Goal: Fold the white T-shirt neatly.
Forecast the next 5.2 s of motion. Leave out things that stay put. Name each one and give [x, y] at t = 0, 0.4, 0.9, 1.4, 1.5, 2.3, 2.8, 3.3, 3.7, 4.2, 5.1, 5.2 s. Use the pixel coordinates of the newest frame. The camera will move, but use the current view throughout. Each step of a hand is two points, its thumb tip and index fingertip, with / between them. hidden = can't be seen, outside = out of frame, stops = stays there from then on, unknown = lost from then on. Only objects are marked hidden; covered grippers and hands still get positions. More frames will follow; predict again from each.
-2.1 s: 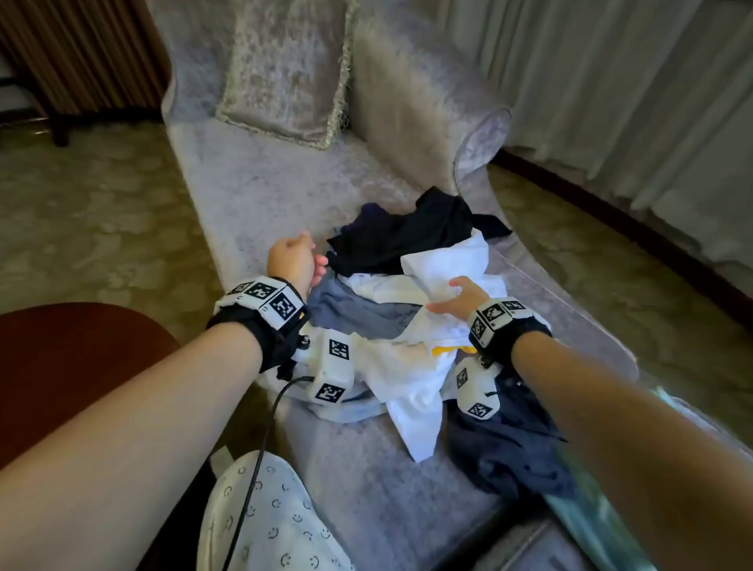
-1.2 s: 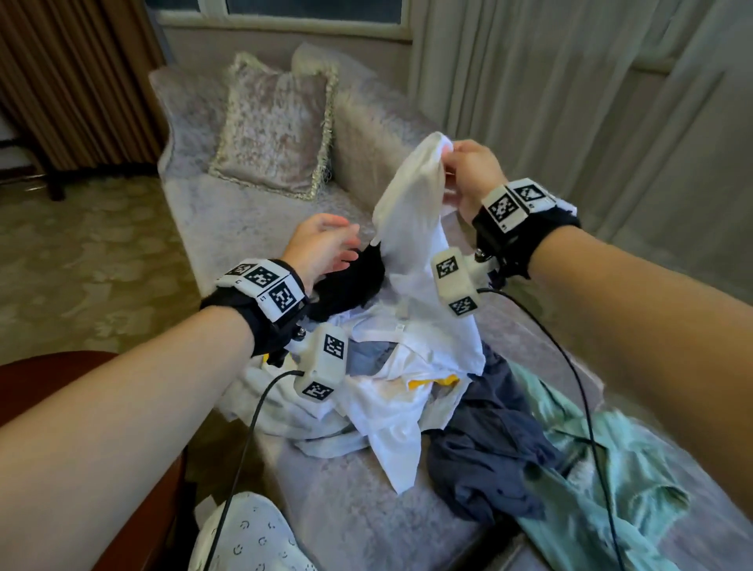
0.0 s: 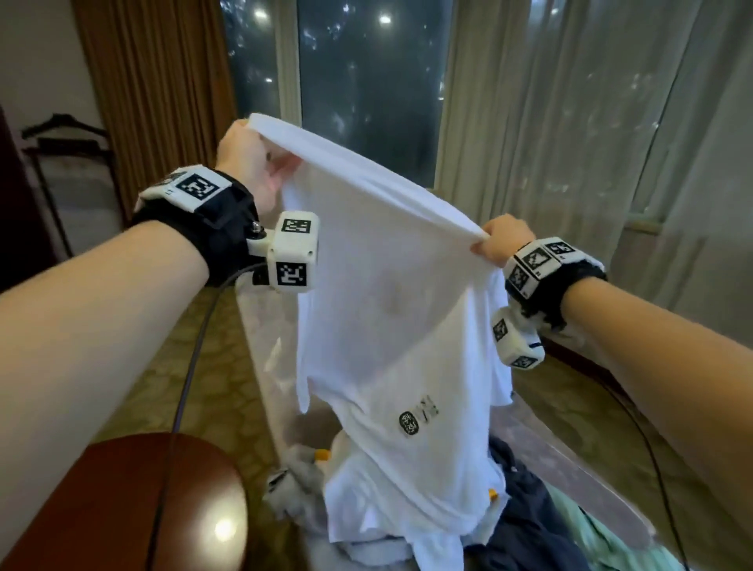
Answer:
white T-shirt with small chest logo: [394, 324] [302, 340] [183, 381] [112, 391] [90, 391] [24, 428] [2, 428] outside [3, 436] outside outside outside
left hand: [266, 138]/[275, 122] [80, 195]/[93, 177] [163, 241]/[162, 198] [27, 148]/[66, 171] outside/[41, 163] outside/[20, 241] outside outside outside outside unknown
right hand: [475, 247]/[481, 248] [392, 208]/[392, 221] [143, 183]/[131, 183] [120, 245]/[138, 258] [120, 271]/[123, 277] outside [47, 318]/[51, 313] [45, 244]/[47, 256] outside outside outside outside

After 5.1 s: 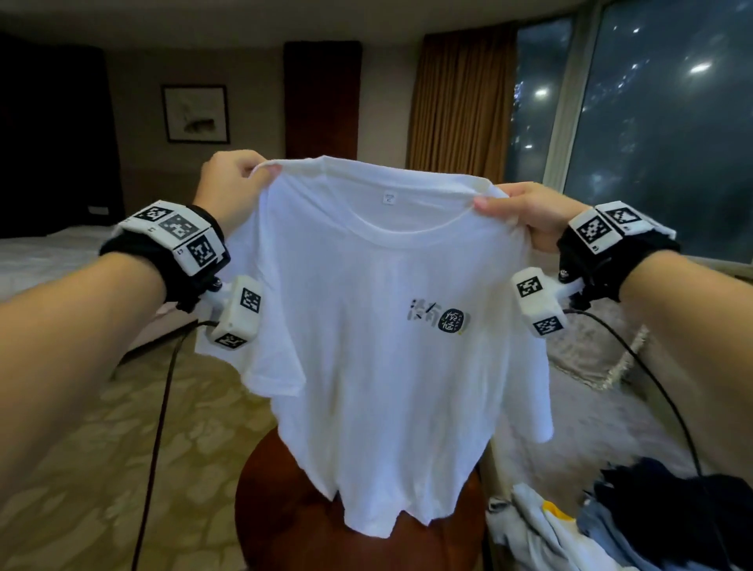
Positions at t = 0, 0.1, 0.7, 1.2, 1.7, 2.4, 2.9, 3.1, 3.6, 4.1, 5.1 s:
white T-shirt with small chest logo: [382, 341] [382, 337] [364, 471] [357, 509] [354, 529] [360, 511] [353, 523] [352, 528] [356, 520] [356, 525] [360, 527]
left hand: [274, 163]/[275, 181] [267, 141]/[267, 165] [294, 301]/[287, 312] [305, 380]/[304, 388] [306, 405]/[303, 414] [284, 406]/[276, 407] [281, 427]/[261, 415] [271, 451]/[237, 434] [261, 476]/[252, 479] [244, 475]/[243, 466] [303, 420]/[295, 415]
right hand: [472, 206]/[462, 214] [483, 180]/[472, 190] [448, 315]/[452, 318] [422, 392]/[425, 393] [420, 444]/[433, 449] [441, 402]/[445, 405] [436, 435]/[451, 431] [449, 454]/[470, 462] [472, 481]/[490, 489] [482, 480]/[505, 472] [453, 427]/[459, 428]

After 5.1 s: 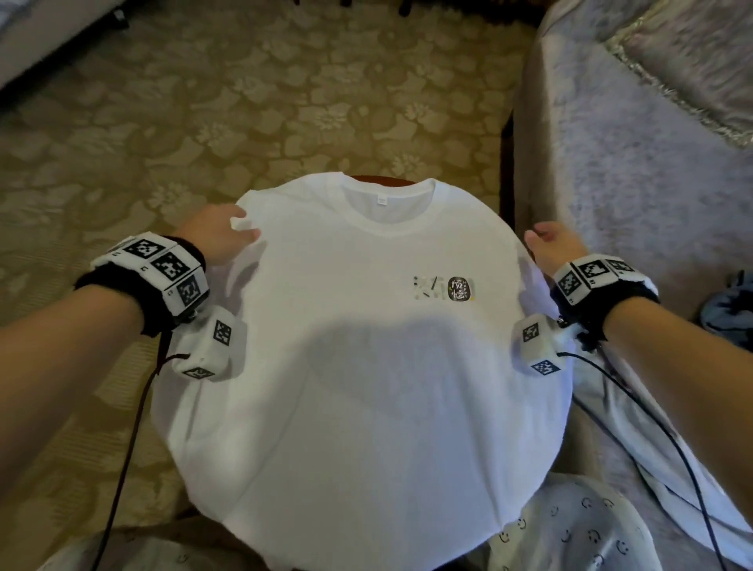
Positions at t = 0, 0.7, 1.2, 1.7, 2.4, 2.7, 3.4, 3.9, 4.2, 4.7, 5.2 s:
white T-shirt with small chest logo: [371, 377] [374, 377] [377, 377] [373, 379] [376, 386] [371, 400] [346, 378] [343, 373] [324, 375] [327, 376] [297, 360]
left hand: [259, 229]/[245, 216] [431, 244]/[417, 232] [458, 238]/[440, 228] [428, 255]/[416, 244] [440, 245]/[442, 250] [453, 215]/[456, 259] [331, 266]/[351, 255] [292, 295]/[302, 273] [239, 233]/[251, 214] [302, 246]/[312, 233] [245, 195]/[245, 178]
right hand: [526, 233]/[533, 229] [520, 263]/[530, 292] [542, 242]/[543, 256] [495, 252]/[507, 244] [506, 255]/[530, 261] [453, 263]/[447, 261] [454, 247]/[443, 232] [447, 233]/[441, 228] [435, 226]/[452, 223] [480, 242]/[475, 235] [442, 257]/[455, 261]

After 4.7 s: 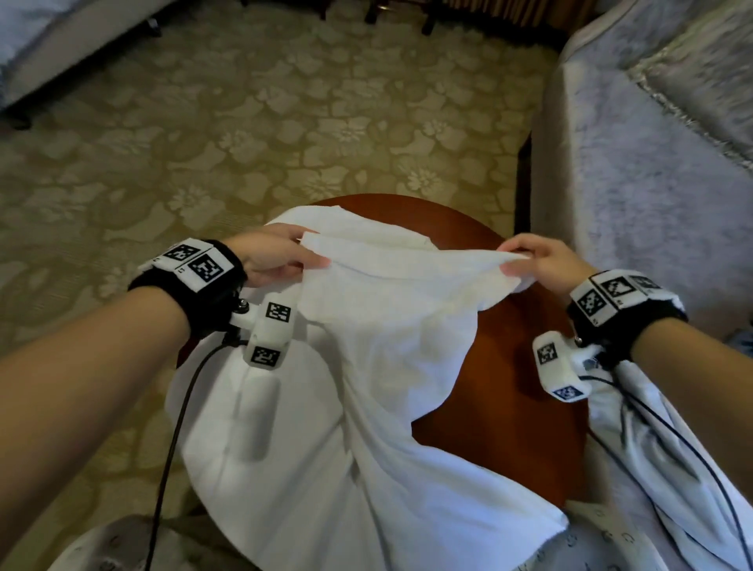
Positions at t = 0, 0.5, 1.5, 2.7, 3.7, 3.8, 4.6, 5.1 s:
white T-shirt with small chest logo: [341, 394] [312, 376] [385, 379] [368, 378] [374, 436] [356, 451] [357, 389] [396, 383]
left hand: [324, 263]/[335, 250] [271, 210]/[272, 194] [377, 255]/[387, 248] [343, 254]/[334, 227] [374, 370]/[387, 417] [348, 382]/[361, 429] [282, 406]/[276, 401] [313, 418]/[328, 417]
right hand: [501, 268]/[497, 261] [462, 281]/[475, 286] [582, 255]/[588, 249] [419, 358]/[448, 383] [374, 439]/[367, 445] [360, 441]/[331, 438] [400, 294]/[420, 261] [453, 297]/[472, 240]

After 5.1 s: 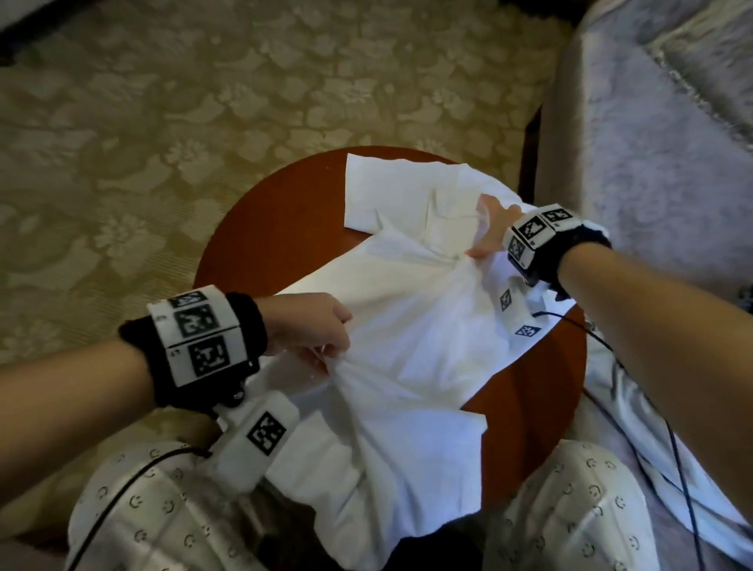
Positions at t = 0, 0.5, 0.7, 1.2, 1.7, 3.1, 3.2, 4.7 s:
white T-shirt with small chest logo: [406, 330] [391, 323] [389, 323] [385, 326] [376, 326] [358, 330] [358, 326] [380, 313]
left hand: [328, 352]/[343, 353] [241, 340]/[260, 345] [253, 323]/[258, 313] [315, 404]/[375, 377] [204, 417]/[216, 444] [189, 532]/[190, 538] [201, 506]/[213, 511] [379, 214]/[391, 191]
right hand: [464, 253]/[485, 198] [470, 252]/[490, 205] [467, 253]/[490, 207] [396, 305]/[418, 260] [397, 323]/[412, 249] [394, 269]/[391, 265] [388, 270]/[385, 264] [454, 202]/[466, 180]

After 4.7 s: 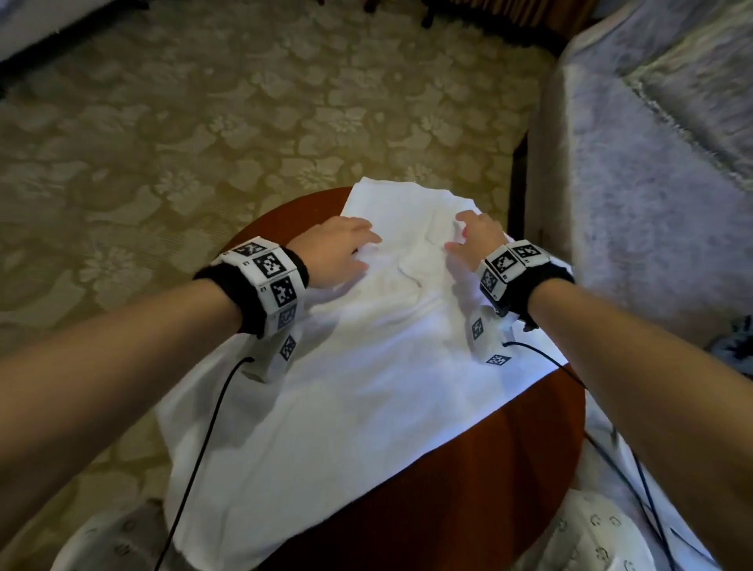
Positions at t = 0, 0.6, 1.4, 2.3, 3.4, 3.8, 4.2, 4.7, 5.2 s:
white T-shirt with small chest logo: [371, 359] [364, 354] [371, 347] [351, 323] [354, 331] [351, 328] [371, 304] [363, 285] hidden
left hand: [368, 261]/[380, 236] [361, 288]/[382, 278] [399, 186]/[400, 191] [355, 169]/[343, 176] [373, 196]/[362, 175] [373, 186]/[369, 150] [342, 129]/[342, 74] outside unknown
right hand: [444, 243]/[455, 219] [449, 233]/[460, 240] [516, 288]/[521, 289] [529, 267]/[522, 266] [537, 265]/[548, 286] [546, 284]/[555, 289] [595, 195]/[588, 190] outside/[700, 36] unknown

